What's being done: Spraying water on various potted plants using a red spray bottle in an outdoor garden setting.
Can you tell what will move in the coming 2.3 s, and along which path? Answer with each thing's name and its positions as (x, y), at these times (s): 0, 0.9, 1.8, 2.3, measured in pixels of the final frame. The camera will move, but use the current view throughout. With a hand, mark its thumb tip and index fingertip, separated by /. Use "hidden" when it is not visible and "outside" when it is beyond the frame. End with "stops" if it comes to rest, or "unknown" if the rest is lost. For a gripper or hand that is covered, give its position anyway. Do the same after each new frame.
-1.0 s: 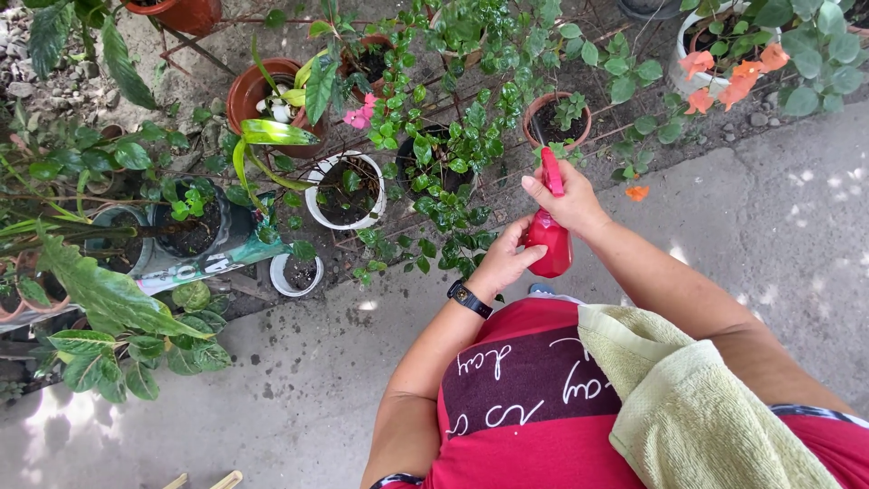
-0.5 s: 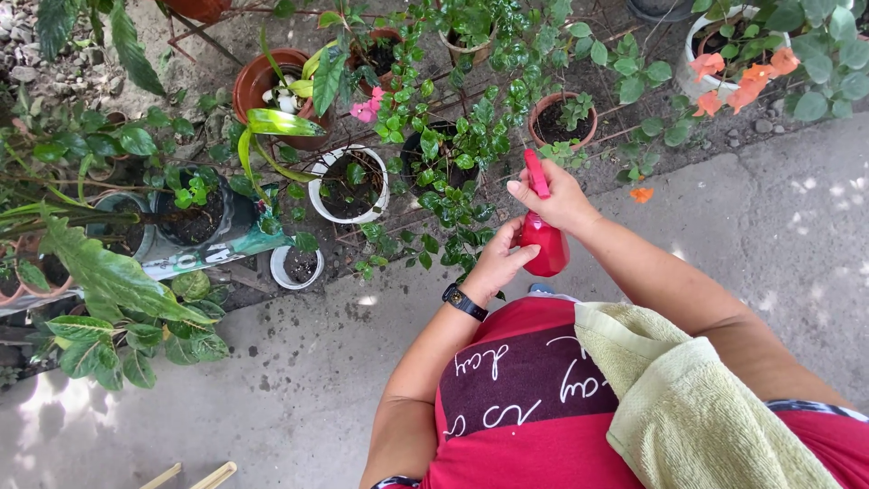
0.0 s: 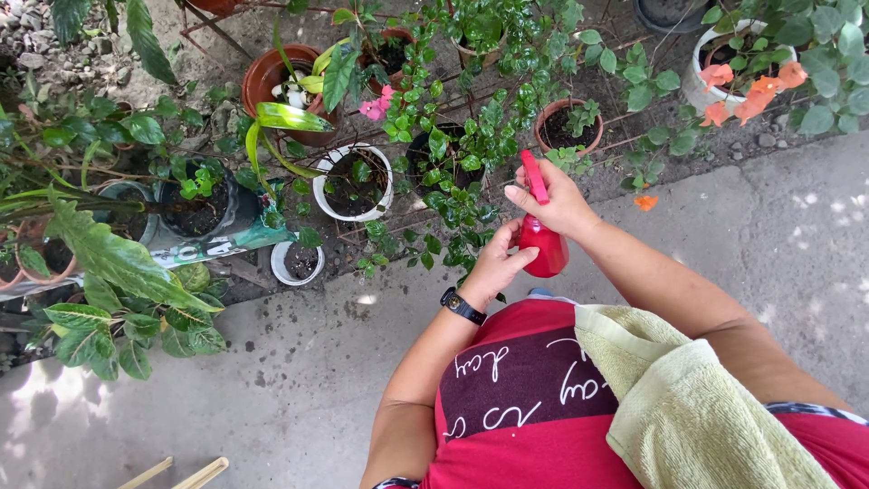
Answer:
red spray bottle: (540, 228) (535, 214) (535, 152) (535, 136)
left hand: (537, 249)/(529, 218) (532, 238)/(523, 205) (532, 192)/(514, 148) (534, 169)/(517, 129)
right hand: (509, 193)/(522, 173) (502, 179)/(516, 160) (505, 97)/(515, 96) (510, 79)/(522, 80)

